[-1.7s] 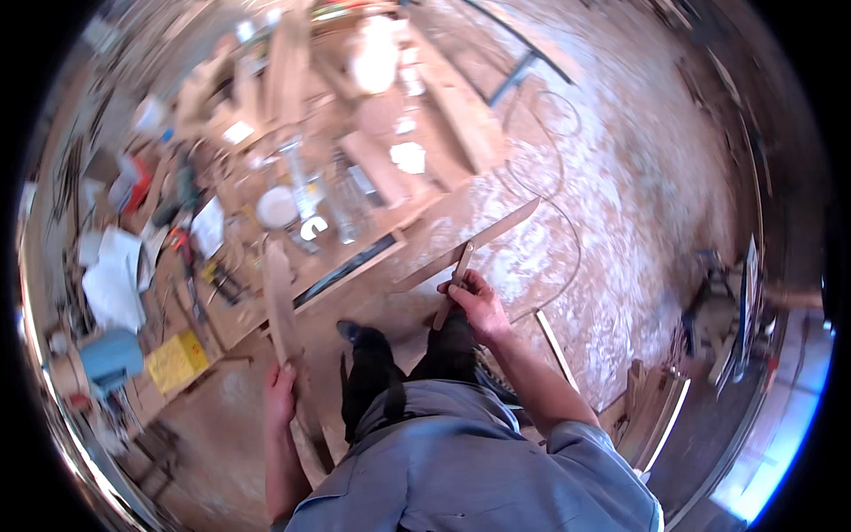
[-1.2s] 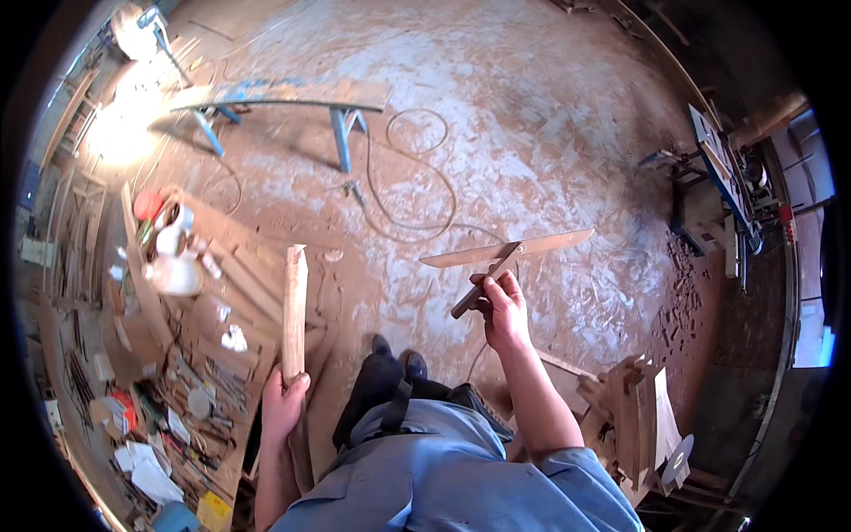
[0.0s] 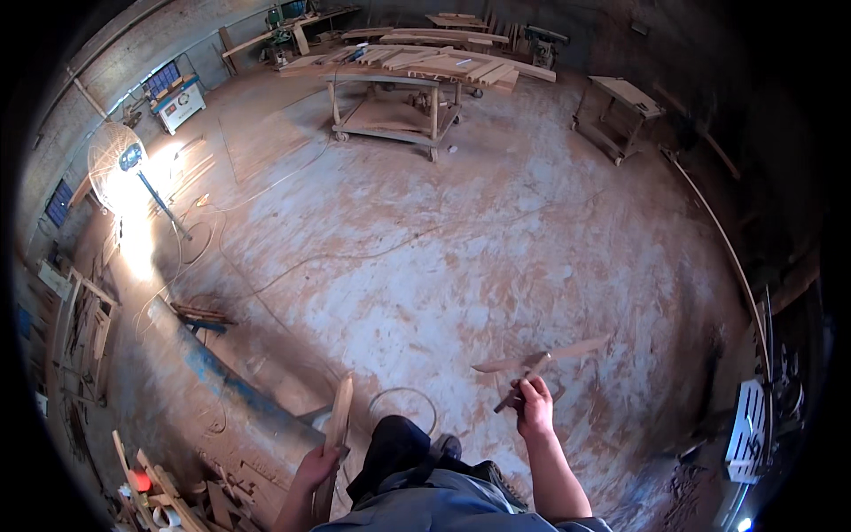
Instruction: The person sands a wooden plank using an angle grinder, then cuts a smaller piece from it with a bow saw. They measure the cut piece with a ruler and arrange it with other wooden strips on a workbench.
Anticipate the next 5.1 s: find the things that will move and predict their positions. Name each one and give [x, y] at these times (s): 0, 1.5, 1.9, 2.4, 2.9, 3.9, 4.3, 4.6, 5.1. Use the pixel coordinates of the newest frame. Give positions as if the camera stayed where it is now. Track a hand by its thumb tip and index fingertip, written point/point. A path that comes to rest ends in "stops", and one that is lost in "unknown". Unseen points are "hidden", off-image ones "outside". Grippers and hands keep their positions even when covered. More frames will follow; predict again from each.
wooden sliding bevel gauge: [539, 362] [487, 66] [479, 50] [479, 50] [477, 53] [475, 52] [464, 54] [446, 52] [447, 61]
light mitred wooden strip: [332, 446] [421, 61] [433, 56] stops
mitred wooden strip: hidden [408, 63] [408, 63] [411, 62] [411, 65] [423, 66] [427, 63] [436, 52] [437, 62]
left hand: [338, 448]/[340, 456] [417, 84]/[412, 82] [435, 75]/[431, 73] [410, 66]/[408, 60] [411, 70]/[410, 62] [421, 65]/[418, 64] [425, 64]/[425, 60] [437, 55]/[441, 51] [435, 61]/[437, 60]
right hand: [522, 383]/[520, 382] [479, 71]/[481, 72] [468, 54]/[472, 56] [468, 53]/[471, 55] [467, 55]/[469, 58] [469, 53]/[469, 56] [455, 55]/[457, 55] [440, 53]/[442, 55] [449, 61]/[450, 64]

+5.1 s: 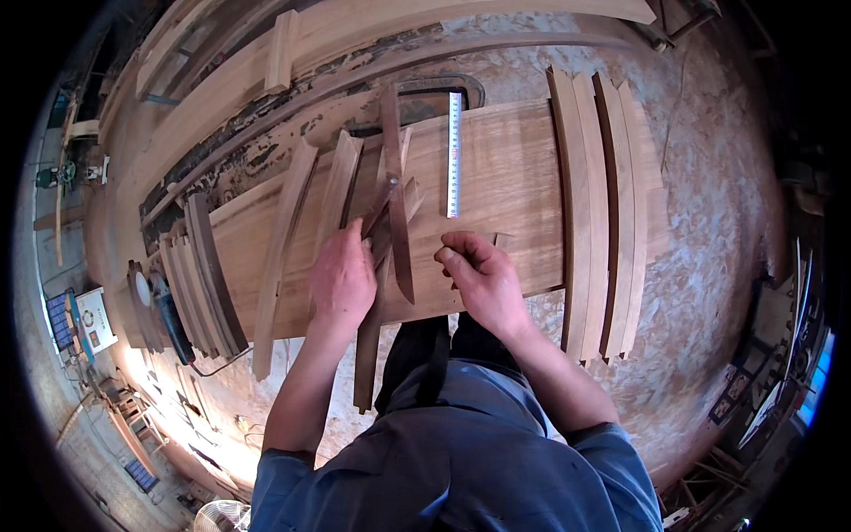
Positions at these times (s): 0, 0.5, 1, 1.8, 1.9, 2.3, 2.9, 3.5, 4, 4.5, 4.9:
left hand: [365, 243]/[358, 218] [382, 247]/[364, 204] [385, 255]/[363, 204] stops
right hand: [441, 255]/[440, 243] [411, 236]/[406, 231] [405, 229]/[400, 239] [407, 224]/[401, 247] [406, 225]/[400, 248] [408, 226]/[401, 245] stops

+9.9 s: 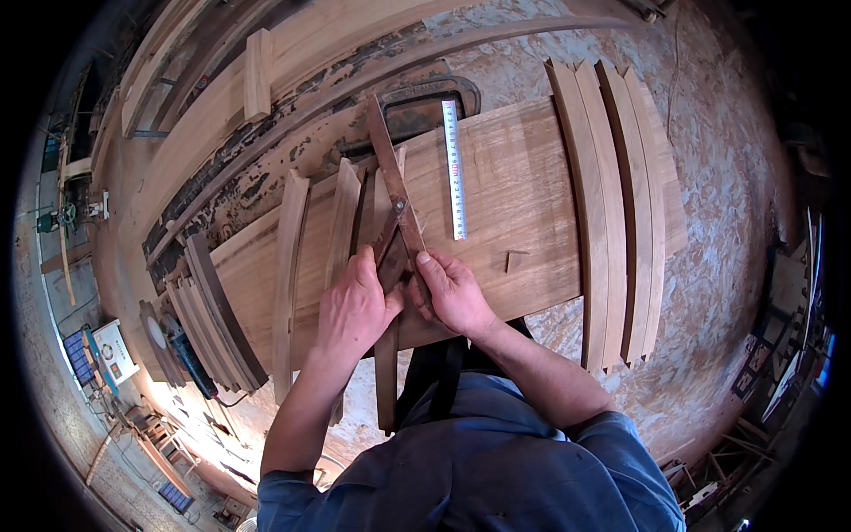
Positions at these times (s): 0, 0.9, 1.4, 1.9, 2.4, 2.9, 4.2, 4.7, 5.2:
wooden sliding bevel gauge: [399, 205] [400, 206] [399, 207] [392, 209] [511, 246] [515, 264] [503, 296] [503, 296] [508, 277]
short metal ruler: [455, 169] [455, 169] [455, 169] [455, 169] [455, 169] [455, 169] [511, 203] [500, 208] [518, 201]
mitred wooden strip: [390, 267] [393, 266] [392, 267] [387, 264] [363, 322] [363, 322] [341, 341] [342, 371] [342, 371]
left hand: [392, 289]/[363, 244] [395, 289]/[365, 246] [395, 288]/[365, 245] [386, 278]/[355, 242] [478, 301]/[473, 274] [483, 299]/[474, 274] [353, 327]/[334, 305] [403, 330]/[388, 306] [460, 298]/[456, 274]
right hand: [420, 253]/[411, 277] [422, 253]/[408, 271] [420, 253]/[411, 275] [438, 242]/[428, 255] [594, 224]/[585, 220] [467, 180]/[485, 165] [501, 203]/[496, 209] [485, 215]/[481, 218] [504, 204]/[497, 211]

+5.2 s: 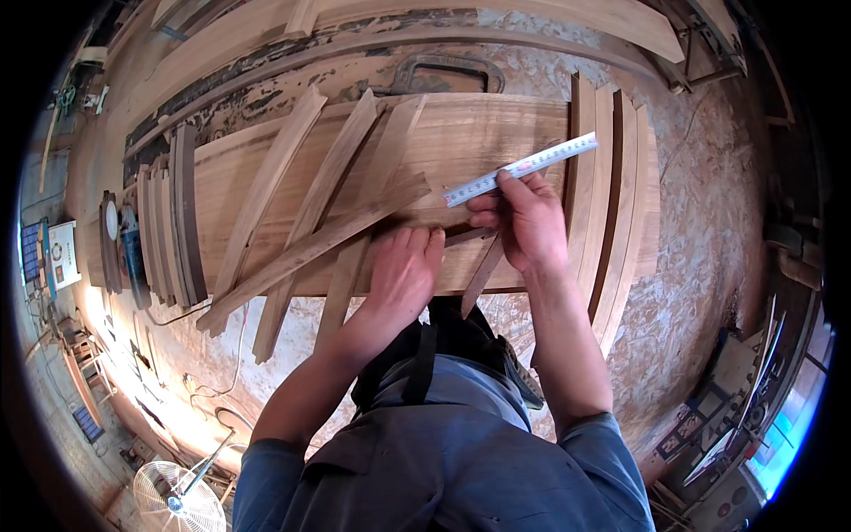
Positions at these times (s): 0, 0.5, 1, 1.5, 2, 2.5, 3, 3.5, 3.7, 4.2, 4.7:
wooden sliding bevel gauge: [492, 237] [431, 212] [373, 174] [327, 224] [289, 194] [286, 193] [293, 208] [325, 214] [345, 222] stops
short metal ruler: [521, 169] [654, 192] [501, 185] [488, 182] [475, 180] [485, 172] [478, 159] [505, 151] [516, 159] [494, 151] [488, 152]
mitred wooden strip: [310, 247] [310, 247] [310, 247] [316, 239] [308, 161] [305, 171] [309, 196] [313, 210] [325, 218] [324, 225] [322, 226]
left hand: [432, 257]/[435, 232] [366, 263]/[362, 237] [317, 223]/[311, 203] [296, 275]/[273, 255] [259, 235]/[246, 226] [264, 238]/[250, 229] [269, 254]/[260, 243] [285, 259]/[274, 237] [300, 262]/[289, 239] stops
right hand: [505, 171]/[496, 176] [651, 188]/[644, 177] [481, 182]/[473, 191] [470, 185]/[459, 192] [456, 185]/[447, 191] [466, 176]/[457, 184] [461, 162]/[453, 172] [490, 150]/[479, 160] [498, 159]/[485, 167] [468, 156]/[461, 163] [463, 157]/[455, 165]

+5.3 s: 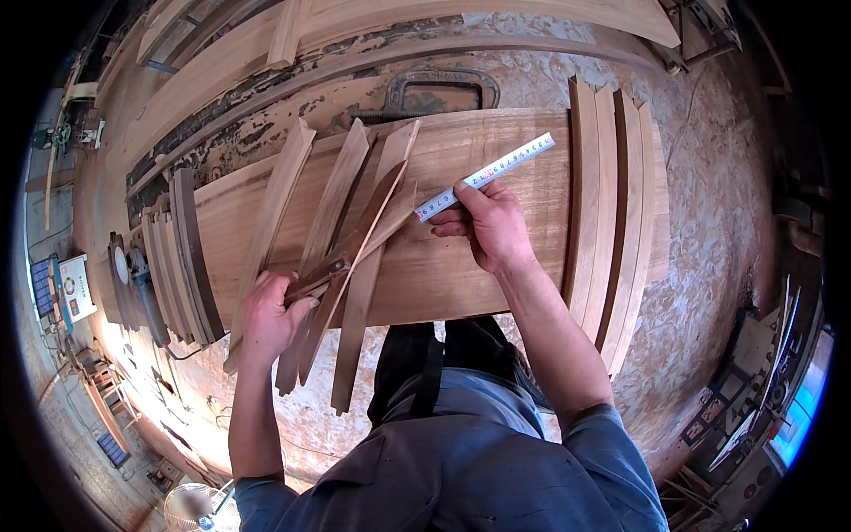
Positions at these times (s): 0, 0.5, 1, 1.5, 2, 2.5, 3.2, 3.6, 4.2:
wooden sliding bevel gauge: [342, 266] [343, 265] [343, 266] [342, 267] [346, 273] [296, 231] [367, 253] [378, 248] [434, 210]
short metal ruler: [485, 176] [482, 174] [482, 171] [481, 171] [481, 171] [467, 132] [481, 116] [487, 153] [527, 157]
light mitred wooden strip: [363, 275] [363, 275] [363, 275] [363, 275] [363, 275] [363, 275] [397, 233] [413, 248] [434, 252]
mitred wooden strip: [323, 270] [326, 269] [325, 268] [325, 269] [323, 268] [281, 233] [289, 253] stops
left hand: [313, 303]/[294, 281] [313, 303]/[296, 283] [315, 303]/[295, 284] [314, 304]/[296, 283] [312, 301]/[297, 285] [270, 268]/[259, 265] [367, 299]/[349, 285] [358, 293]/[334, 284] [411, 272]/[382, 235]
right hand: [460, 182]/[452, 190] [459, 183]/[451, 190] [457, 180]/[449, 189] [456, 179]/[448, 188] [457, 180]/[449, 188] [440, 156]/[437, 154] [463, 152]/[462, 160] [468, 185]/[467, 198] [504, 168]/[497, 178]

